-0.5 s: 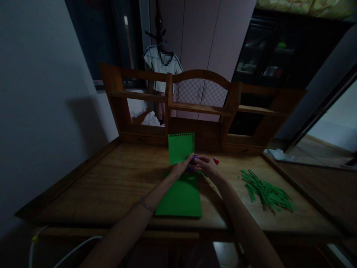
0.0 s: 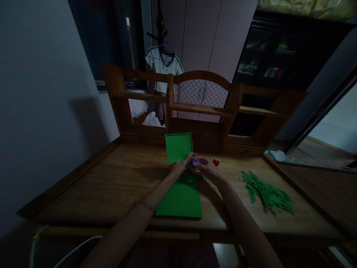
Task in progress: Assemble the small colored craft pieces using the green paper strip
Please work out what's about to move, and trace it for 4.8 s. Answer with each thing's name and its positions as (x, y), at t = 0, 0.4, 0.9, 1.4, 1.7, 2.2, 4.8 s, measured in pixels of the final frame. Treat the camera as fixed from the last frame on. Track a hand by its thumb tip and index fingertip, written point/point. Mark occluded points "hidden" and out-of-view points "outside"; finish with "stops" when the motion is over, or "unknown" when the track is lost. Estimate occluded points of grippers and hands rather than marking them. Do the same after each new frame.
small green paper sheet with punched edges: (178, 147) (176, 147) (174, 148) (178, 151) (174, 149) (163, 150) hidden
small purple craft punch: (194, 162) (196, 160) (202, 158) (202, 159) (200, 154) (203, 160) (202, 159)
left hand: (192, 154)/(194, 155) (190, 152)/(193, 154) (187, 151)/(190, 158) (190, 154)/(195, 167) (186, 153)/(191, 164) (176, 148)/(182, 159) unknown
right hand: (196, 165)/(196, 160) (201, 158)/(198, 158) (206, 154)/(202, 155) (205, 154)/(199, 155) (204, 153)/(200, 153) (189, 174)/(187, 168) (201, 158)/(197, 153)

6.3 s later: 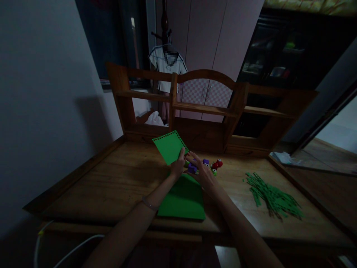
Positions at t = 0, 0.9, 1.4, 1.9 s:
right hand: (189, 174)/(190, 155) (198, 161)/(195, 162) (193, 171)/(192, 170) (197, 166)/(193, 167)

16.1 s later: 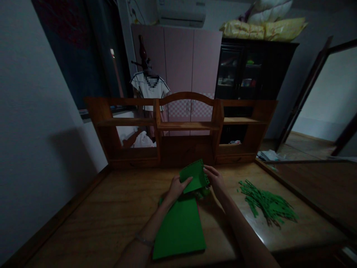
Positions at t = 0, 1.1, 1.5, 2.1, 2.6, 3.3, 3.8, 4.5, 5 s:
small green paper sheet with punched edges: (193, 176) (185, 169) (172, 166) (171, 165) (169, 163) (170, 163) (171, 163) (172, 163) (168, 164)
left hand: (192, 178)/(190, 175) (185, 174)/(184, 173) (178, 170)/(181, 170) (181, 172)/(183, 173) (178, 171)/(180, 173) (179, 171)/(181, 176) (179, 171)/(181, 177) (180, 171)/(182, 174) (175, 172)/(178, 176)
right hand: (206, 170)/(203, 167) (216, 166)/(211, 163) (211, 164)/(208, 163) (208, 175)/(206, 174) (203, 183)/(201, 180) stops

